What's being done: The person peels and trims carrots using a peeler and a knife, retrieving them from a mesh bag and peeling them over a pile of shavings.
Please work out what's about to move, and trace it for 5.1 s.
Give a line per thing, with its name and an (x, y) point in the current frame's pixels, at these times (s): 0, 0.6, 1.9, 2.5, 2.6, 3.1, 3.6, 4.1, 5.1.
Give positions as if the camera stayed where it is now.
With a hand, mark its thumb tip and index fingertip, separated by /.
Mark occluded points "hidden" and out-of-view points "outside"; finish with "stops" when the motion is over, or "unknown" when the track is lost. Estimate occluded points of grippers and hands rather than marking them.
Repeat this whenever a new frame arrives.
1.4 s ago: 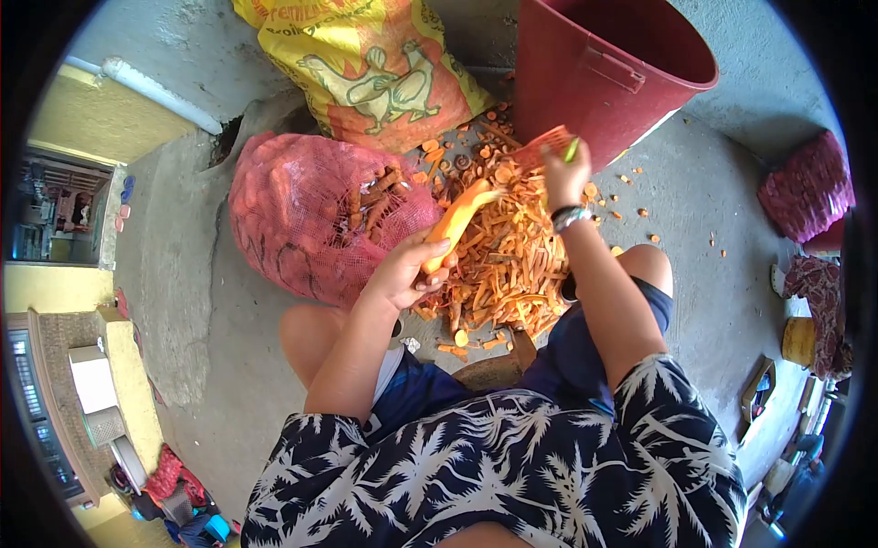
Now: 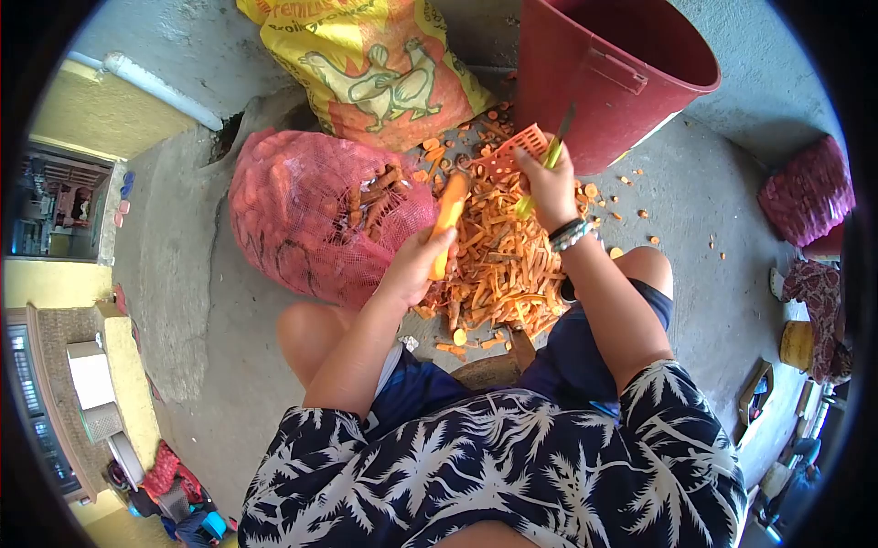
long slender carrot: (447, 223) (449, 233) (446, 243) (434, 215) (426, 205) (421, 211) (431, 218) (429, 215) (461, 226)
orange plastic peeler: (510, 155) (538, 139) (490, 168) (503, 243) (523, 245) (498, 214) (509, 238) (503, 239) (482, 246)
yellow-green utility knife: (547, 162) (568, 150) (529, 165) (496, 207) (510, 213) (502, 182) (493, 204) (494, 208) (498, 194)
left hand: (449, 232)/(457, 227) (456, 250)/(458, 238) (437, 231)/(459, 239) (444, 242)/(435, 226) (438, 232)/(429, 218) (431, 233)/(417, 218) (444, 238)/(427, 224) (409, 227)/(410, 206) (438, 257)/(447, 227)
right hand: (517, 152)/(527, 141) (543, 135)/(549, 134) (501, 159)/(507, 149) (493, 220)/(485, 203) (507, 227)/(501, 214) (493, 190)/(498, 189) (497, 217)/(492, 203) (495, 215)/(482, 199) (484, 213)/(470, 201)

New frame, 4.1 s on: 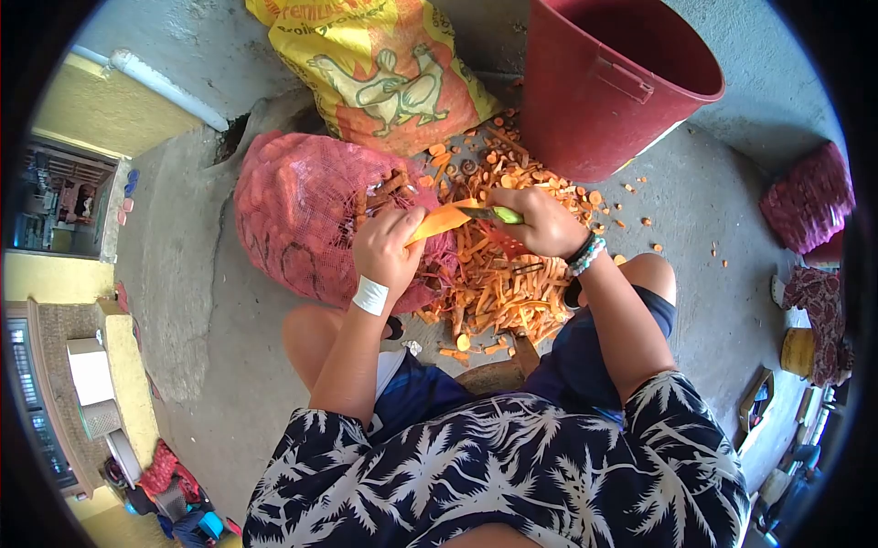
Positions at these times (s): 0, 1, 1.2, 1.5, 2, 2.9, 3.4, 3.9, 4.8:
long slender carrot: (439, 221) (470, 232) (462, 226) (448, 214) (447, 220) (443, 220) (446, 213) (455, 208) outside
orange plastic peeler: (512, 245) (490, 252) (508, 233) (505, 249) (489, 248) (558, 144) (548, 149) (538, 138) (600, 112)
yellow-green utility knife: (503, 215) (507, 201) (511, 196) (501, 210) (489, 211) (590, 149) (582, 161) (571, 154) (626, 146)
left hand: (419, 232)/(421, 212) (447, 263)/(455, 233) (464, 256)/(462, 244) (456, 234)/(444, 231) (453, 243)/(448, 244) (443, 244)/(431, 238) (446, 231)/(427, 225) (459, 241)/(446, 229) (561, 218)/(550, 192)
right hand: (504, 221)/(492, 206) (493, 220)/(479, 207) (508, 212)/(499, 200) (498, 227)/(495, 210) (488, 231)/(482, 215) (558, 139)/(570, 137) (560, 144)/(569, 146) (546, 135)/(560, 135) (616, 116)/(625, 120)

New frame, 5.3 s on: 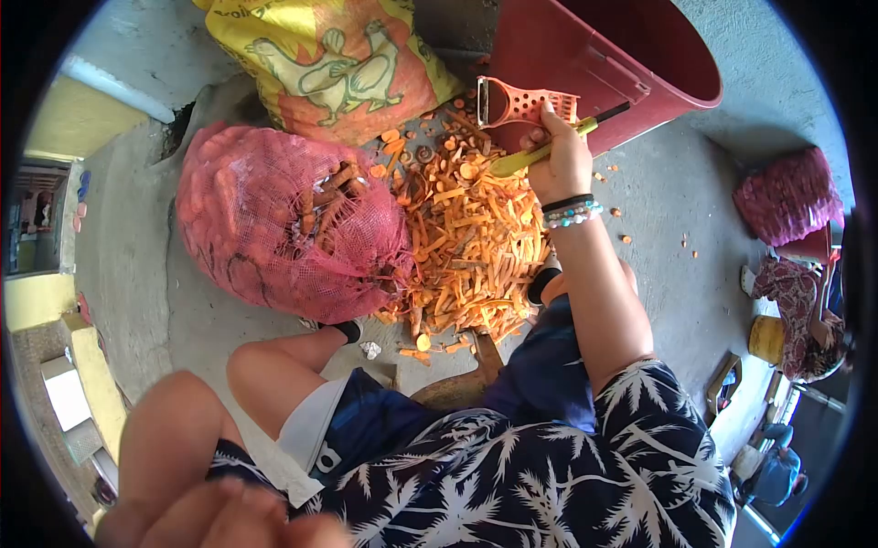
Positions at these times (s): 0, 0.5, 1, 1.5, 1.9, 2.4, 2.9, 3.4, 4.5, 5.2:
short thick carrot: hidden hidden hidden hidden (347, 166) (305, 229) (348, 218) (381, 190) (373, 204) (358, 197)
orange plastic peeler: (525, 105) (508, 102) (501, 104) (501, 107) (495, 105) (478, 113) (456, 219) (457, 238) (416, 241) (412, 241)
yellow-green utility knife: (560, 140) (539, 132) (530, 128) (531, 126) (528, 124) (522, 136) (458, 180) (450, 191) (430, 191) (422, 203)
left hand: (312, 538)/(324, 517) (340, 210)/(339, 205) (358, 202)/(351, 200) (374, 195)/(371, 196) (364, 180)/(366, 167) (315, 206)/(324, 212) (337, 188)/(353, 184) (397, 206)/(392, 203) (390, 238)/(375, 206) (372, 227)/(361, 209)
right hand: (551, 105)/(553, 108) (526, 102)/(527, 103) (519, 101)/(521, 103) (521, 104)/(521, 105) (517, 101)/(512, 100) (504, 107)/(501, 108) (451, 189)/(452, 171) (442, 213)/(448, 198) (414, 214)/(421, 204) (413, 223)/(412, 209)

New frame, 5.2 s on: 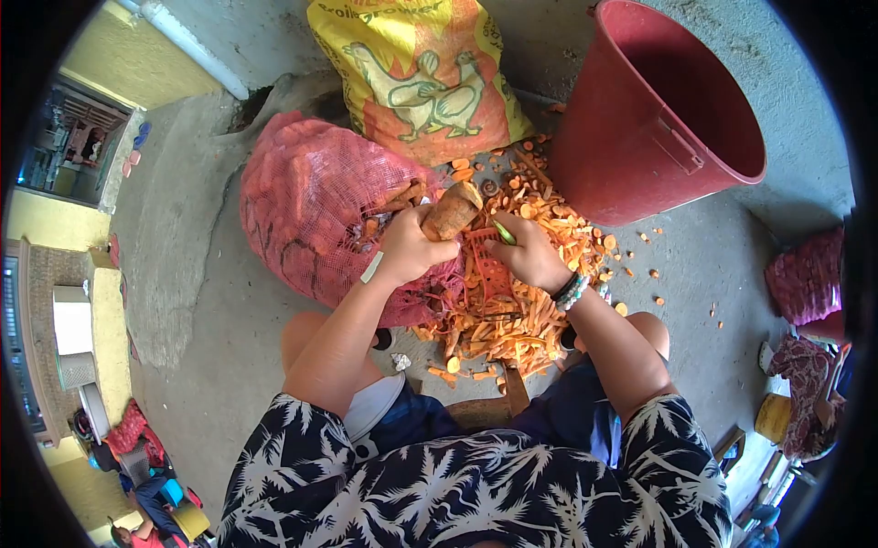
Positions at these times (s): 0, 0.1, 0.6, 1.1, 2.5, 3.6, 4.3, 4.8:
short thick carrot: (450, 214) (459, 221) (489, 267) (453, 216) (463, 236) (455, 230) stops
orange plastic peeler: (488, 263) (491, 265) (510, 235) (529, 204) (558, 166) (494, 227) stops
yellow-green utility knife: (503, 232) (504, 233) (540, 224) (577, 215) (594, 185) (547, 224) (545, 226) (554, 227)
left hand: (458, 243)/(449, 225) (459, 250)/(452, 234) (490, 294)/(484, 271) (431, 202)/(461, 209) (445, 207)/(470, 209) (440, 197)/(468, 203) (442, 198)/(467, 201) (446, 194)/(473, 204)
right hand: (493, 248)/(493, 235) (493, 246)/(494, 233) (498, 261)/(504, 264) (543, 206)/(555, 191) (573, 166)/(581, 167) (513, 218)/(518, 205) (516, 217)/(520, 202) (519, 222)/(525, 205)

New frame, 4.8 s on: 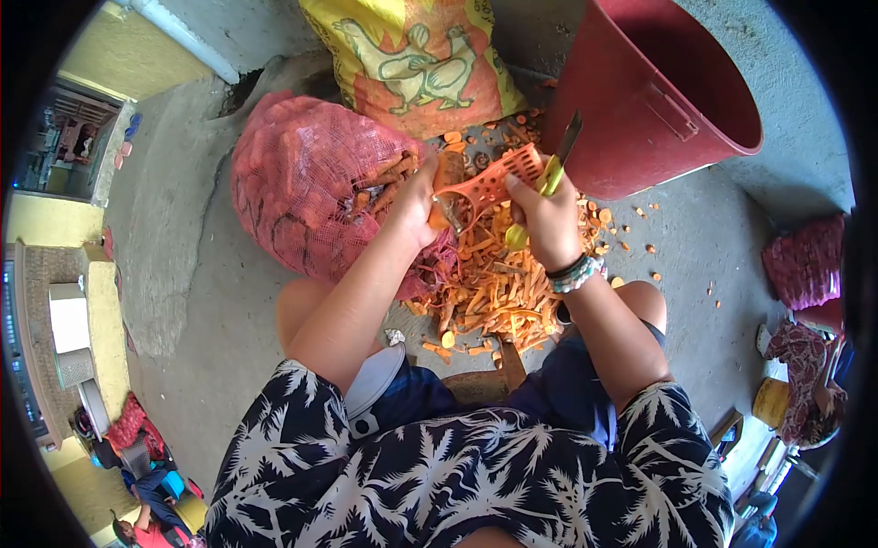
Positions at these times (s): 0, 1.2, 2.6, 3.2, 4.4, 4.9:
short thick carrot: (446, 189) (467, 210) (458, 174) (460, 185) (451, 187) (461, 190)
orange plastic peeler: (490, 182) (534, 138) (489, 164) (487, 179) (541, 124) (487, 170)
yellow-green utility knife: (546, 181) (576, 155) (540, 152) (542, 166) (587, 133) (533, 156)
left hand: (435, 152)/(463, 163) (466, 182)/(468, 170) (437, 153)/(462, 154) (443, 157)/(469, 162) (439, 163)/(472, 174) (423, 144)/(467, 158)
right hand: (510, 176)/(516, 159) (555, 135)/(555, 135) (500, 155)/(509, 138) (497, 170)/(507, 143) (553, 117)/(563, 115) (494, 162)/(500, 138)

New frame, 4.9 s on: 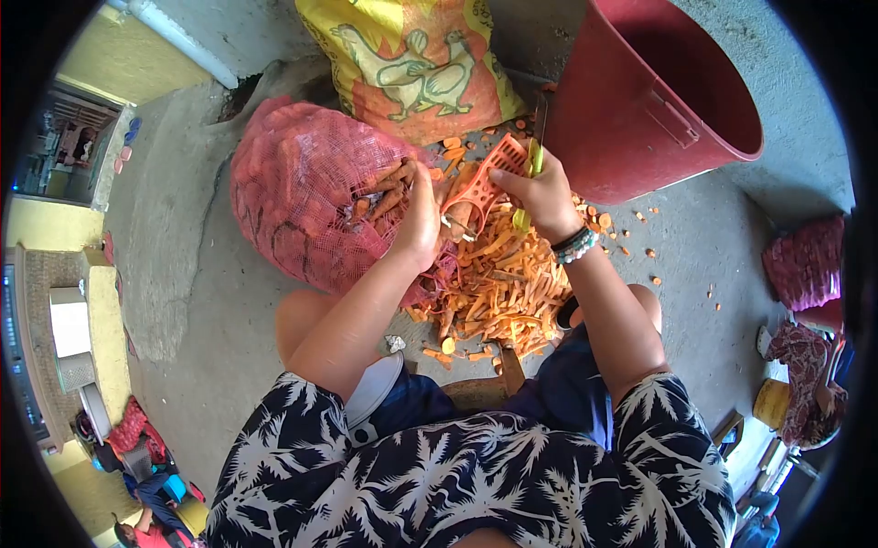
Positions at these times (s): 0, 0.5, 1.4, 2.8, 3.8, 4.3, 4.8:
orange plastic peeler: (486, 182) (522, 141) (544, 141) (526, 147) (526, 143) (551, 133) (545, 131)
yellow-green utility knife: (532, 167) (559, 148) (591, 140) (549, 183) (584, 145) (589, 137) (593, 133)
left hand: (421, 158)/(466, 169) (478, 247)/(476, 187) (475, 240)/(475, 192) (474, 218)/(471, 199) (480, 221)/(479, 212) (481, 230)/(472, 206) (482, 218)/(465, 192)
right hand: (493, 174)/(499, 149) (526, 138)/(539, 134) (557, 134)/(563, 132) (538, 150)/(536, 151) (542, 133)/(549, 124) (556, 125)/(571, 120) (562, 123)/(571, 116)

